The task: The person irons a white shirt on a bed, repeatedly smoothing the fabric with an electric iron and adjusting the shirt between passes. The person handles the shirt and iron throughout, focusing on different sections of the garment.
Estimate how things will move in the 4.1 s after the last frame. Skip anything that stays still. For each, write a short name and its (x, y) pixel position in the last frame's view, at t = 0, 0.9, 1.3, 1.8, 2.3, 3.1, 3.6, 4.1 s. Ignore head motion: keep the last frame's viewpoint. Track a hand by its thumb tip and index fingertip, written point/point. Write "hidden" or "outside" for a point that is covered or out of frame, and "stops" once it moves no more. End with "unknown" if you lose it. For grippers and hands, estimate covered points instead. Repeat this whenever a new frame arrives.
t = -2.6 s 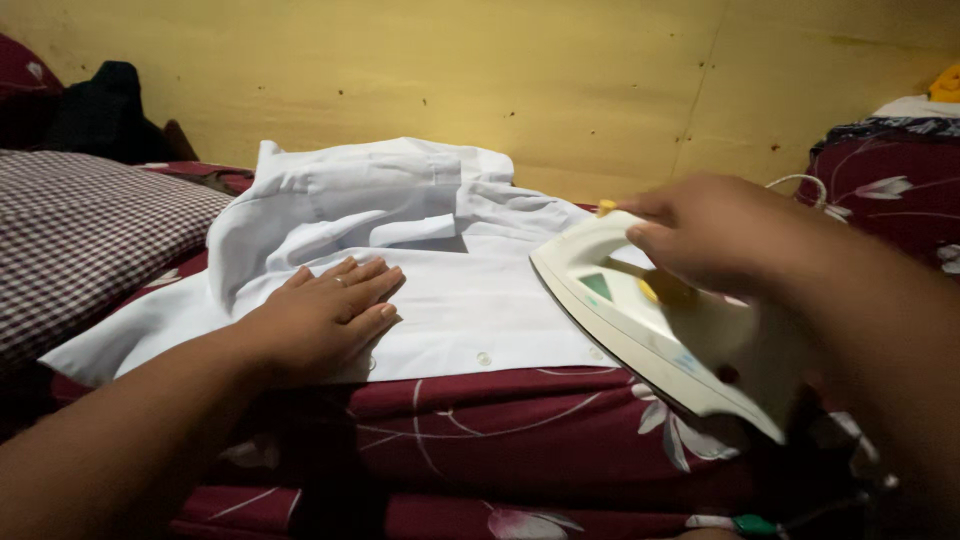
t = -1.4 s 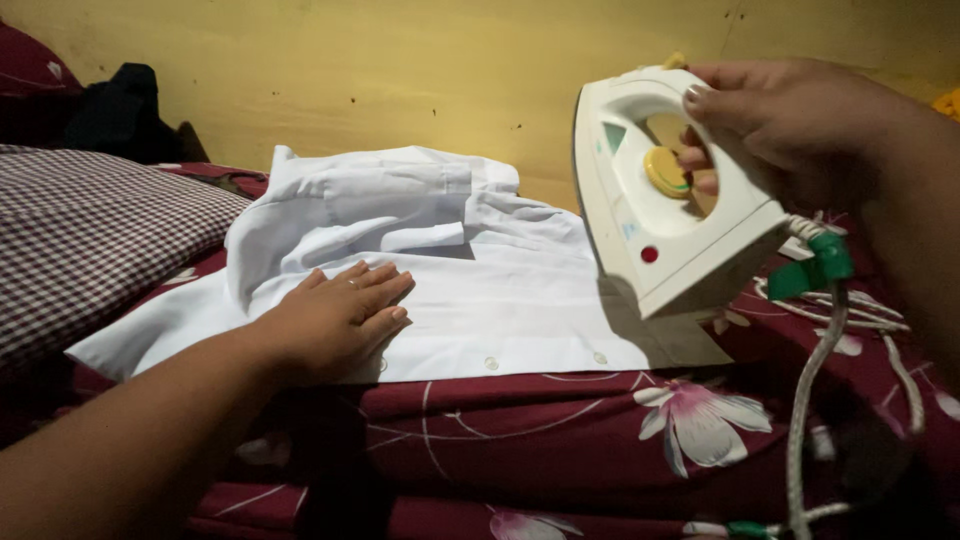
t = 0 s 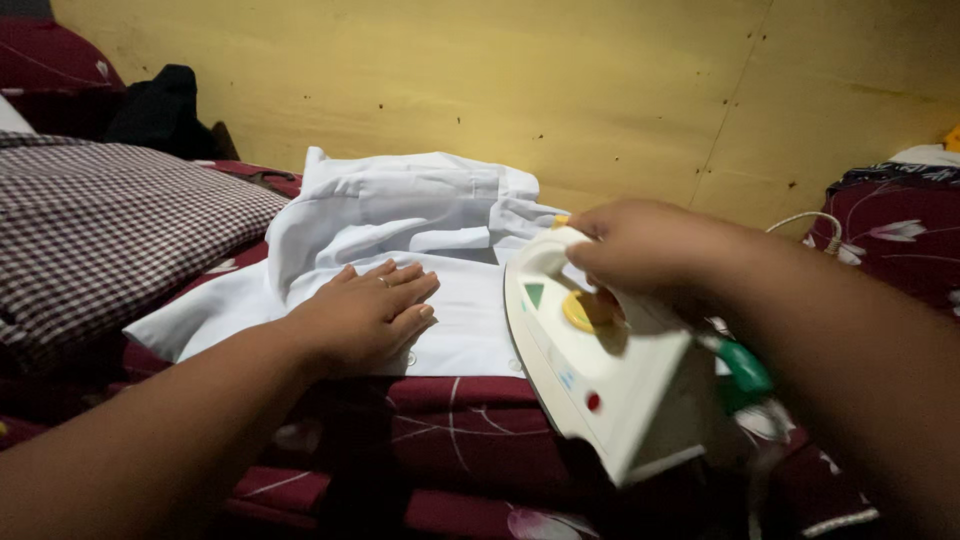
white electric iron: (597, 345) (520, 363) (517, 376) (526, 386) (731, 205) (771, 280) (771, 280) (794, 249)
white button-up shirt: (442, 273) (408, 268) (404, 273) (397, 273) (455, 279) (459, 281) (479, 270) (507, 264)
left hand: (426, 319)/(430, 282) (308, 287)/(275, 233) (308, 289)/(280, 245) (307, 289)/(278, 245) (303, 270)/(268, 288) (292, 255)/(325, 190) (350, 263)/(343, 222) (422, 248)/(429, 215)
right hand: (569, 257)/(569, 256) (476, 266)/(472, 242) (479, 284)/(466, 238) (503, 292)/(488, 245) (721, 208)/(696, 152) (556, 294)/(550, 268) (601, 285)/(605, 265) (769, 286)/(748, 273)

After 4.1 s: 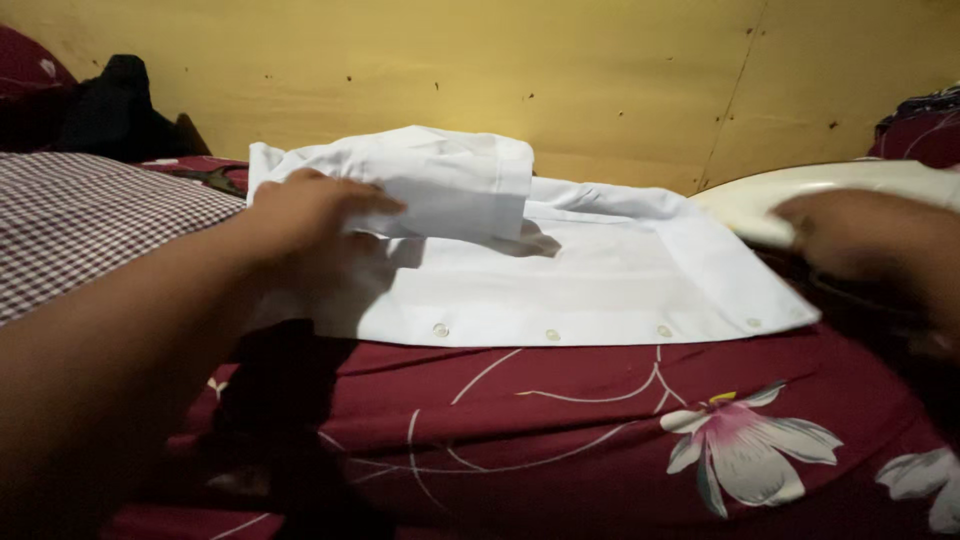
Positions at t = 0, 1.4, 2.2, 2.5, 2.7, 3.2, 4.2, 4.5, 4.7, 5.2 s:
white electric iron: (825, 202) (506, 258) (461, 263) (457, 265) (445, 268) (446, 265) (470, 248) (433, 256) (445, 252) (455, 254)
white button-up shirt: (495, 252) (412, 251) (383, 248) (379, 249) (371, 248) (365, 250) (376, 253) (341, 232) (352, 247) (363, 245)
left hand: (393, 246)/(401, 208) (282, 281)/(248, 275) (285, 284)/(249, 274) (280, 282)/(245, 279) (274, 282)/(241, 285) (275, 283)/(243, 289) (271, 281)/(243, 291) (258, 277)/(248, 296) (255, 271)/(254, 288) (233, 278)/(216, 298)
right hand: (798, 247)/(773, 233) (480, 199)/(466, 188) (436, 206)/(438, 209) (436, 214)/(438, 208) (423, 204)/(422, 207) (420, 212)/(424, 208) (440, 196)/(448, 203) (398, 197)/(422, 203) (390, 195)/(414, 204) (401, 197)/(425, 204)

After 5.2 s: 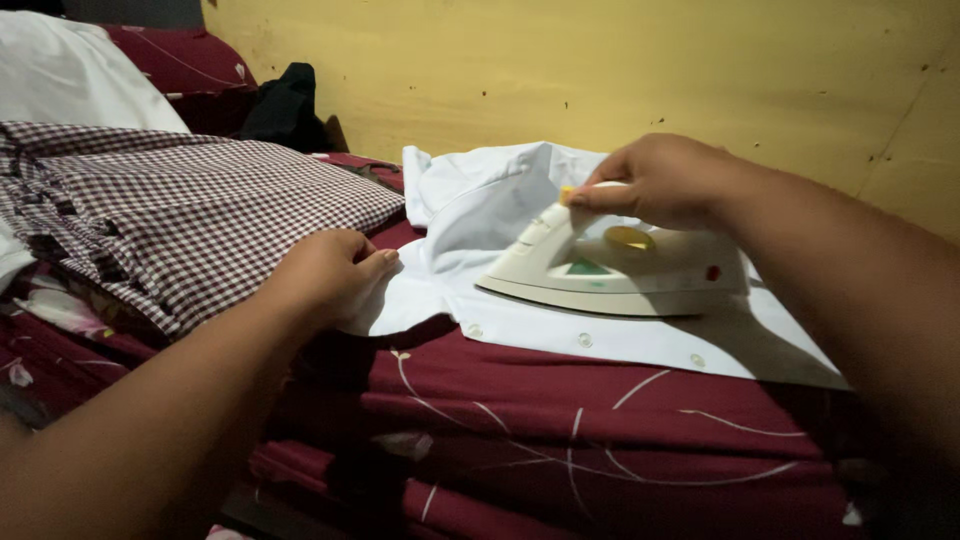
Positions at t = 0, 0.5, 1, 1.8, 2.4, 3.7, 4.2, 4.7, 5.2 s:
white electric iron: (622, 262) (622, 264) (668, 271) (685, 267) (749, 277) (714, 286) (676, 288) (748, 293) (749, 294)
white button-up shirt: (502, 245) (506, 246) (529, 255) (551, 251) (571, 261) (563, 260) (549, 250) (576, 260) (578, 262)
left hand: (393, 259)/(373, 275) (398, 262)/(378, 277) (396, 262)/(377, 276) (458, 220)/(455, 209) (473, 281)/(469, 242) (487, 296)/(493, 254) (463, 298)/(483, 255) stops
right hand: (558, 204)/(572, 213) (575, 202)/(583, 216) (635, 200)/(627, 203) (673, 209)/(647, 191) (732, 217)/(714, 198) (704, 221)/(677, 207) (669, 228)/(637, 212) (743, 232)/(708, 218) (754, 229)/(714, 215)

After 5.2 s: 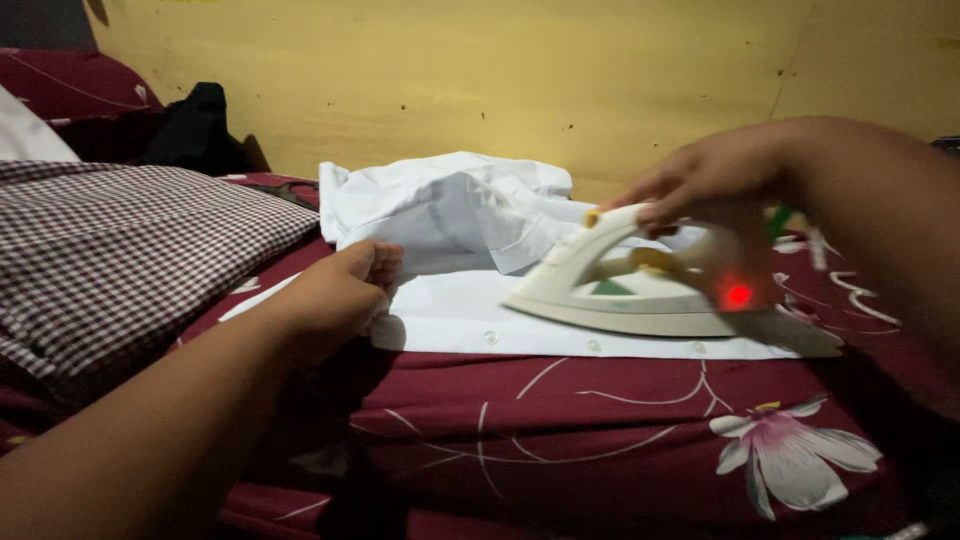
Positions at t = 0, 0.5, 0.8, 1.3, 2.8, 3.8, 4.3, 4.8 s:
white electric iron: (648, 282) (588, 276) (670, 276) (568, 268) (620, 264) (536, 256) (507, 259) (494, 267)
white button-up shirt: (495, 264) (472, 255) (499, 261) (453, 246) (491, 235) (433, 287) (418, 301) (411, 316)
left hand: (375, 309)/(399, 259) (374, 304)/(398, 253) (392, 297)/(398, 262) (419, 306)/(400, 262) (341, 212)/(378, 222) (373, 319)/(353, 264) (362, 332)/(343, 265) (355, 340)/(328, 253)
right hand: (645, 222)/(614, 211) (575, 218)/(540, 205) (657, 222)/(628, 206) (541, 212)/(519, 199) (593, 210)/(573, 199) (506, 197)/(492, 189) (469, 204)/(454, 194) (467, 212)/(443, 205)

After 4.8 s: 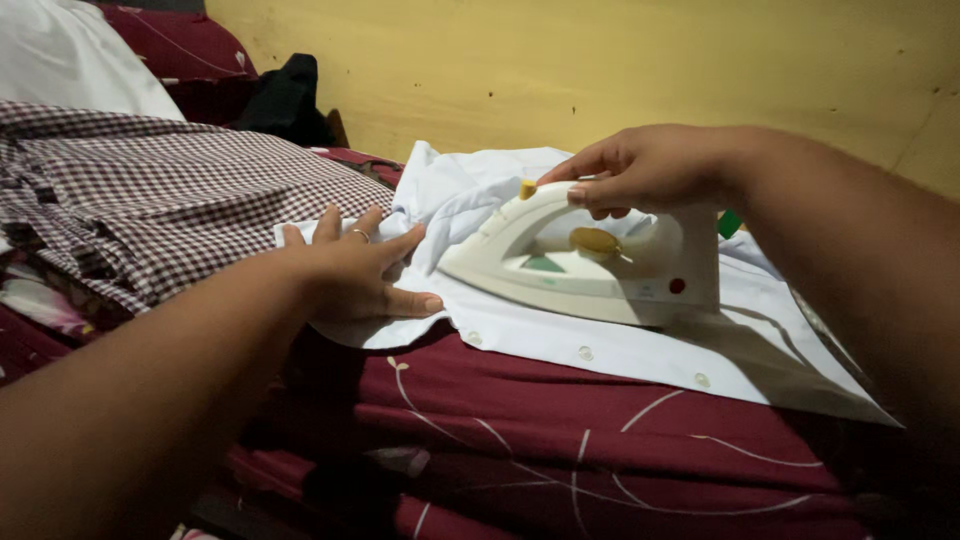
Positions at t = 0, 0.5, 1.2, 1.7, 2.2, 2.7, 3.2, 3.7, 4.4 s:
white electric iron: (588, 261) (581, 263) (572, 270) (583, 269) (610, 276) (628, 255) (612, 256) (689, 263) (698, 264)
white button-up shirt: (495, 300) (493, 302) (483, 307) (458, 243) (480, 247) (490, 263) (513, 276) (541, 260) (541, 262)
left hand: (442, 317)/(422, 230) (430, 321)/(388, 199) (415, 311)/(408, 256) (404, 298)/(383, 289) (398, 297)/(380, 286) (394, 297)/(378, 286) (441, 222)/(448, 200) (457, 237)/(478, 196) (466, 185)/(452, 194)
right hand: (568, 202)/(541, 192) (557, 201)/(541, 184) (533, 208)/(510, 191) (550, 211)/(518, 192) (577, 216)/(552, 200) (593, 197)/(577, 183) (582, 196)/(560, 184) (663, 202)/(638, 188) (674, 202)/(645, 185)

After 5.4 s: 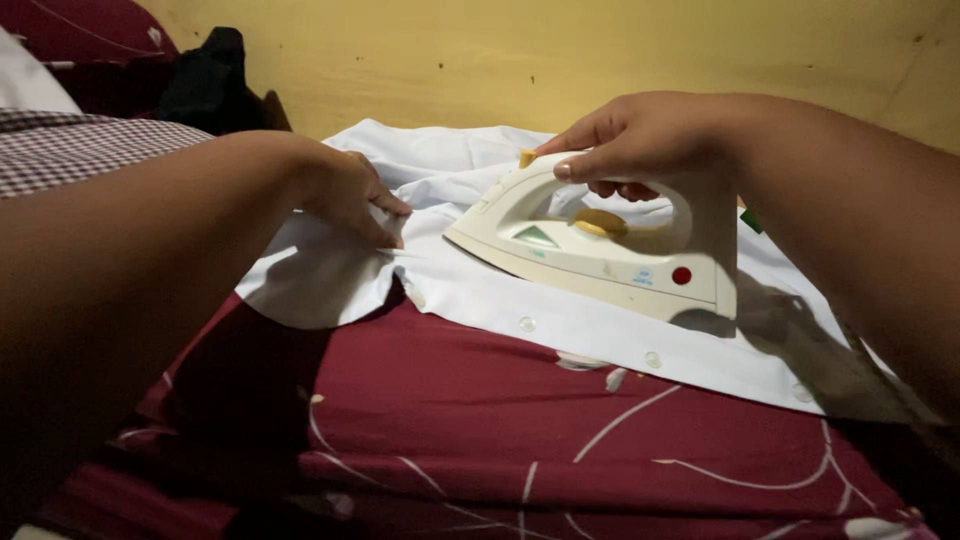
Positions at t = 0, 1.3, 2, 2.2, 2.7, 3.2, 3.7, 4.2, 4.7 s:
white electric iron: (597, 245) (519, 236) (547, 245) (627, 257) (740, 263) (942, 234) outside (820, 193) (739, 240)
white button-up shirt: (473, 262) (460, 285) (467, 285) (473, 258) (535, 249) (572, 249) (569, 253) (562, 252) (539, 253)
left hand: (391, 251)/(404, 218) (356, 234)/(348, 236) (348, 231)/(337, 237) (340, 227)/(332, 232) (490, 246)/(498, 232) (565, 257)/(544, 203) (532, 295)/(501, 242) (527, 308)/(471, 227) (526, 313)/(453, 229)
right hand: (554, 178)/(536, 171) (474, 172)/(472, 162) (510, 181)/(499, 167) (594, 197)/(576, 179) (707, 197)/(677, 184) (931, 157)/(896, 146) (959, 155)/(939, 129) (830, 119)/(804, 97) (713, 192)/(700, 170)

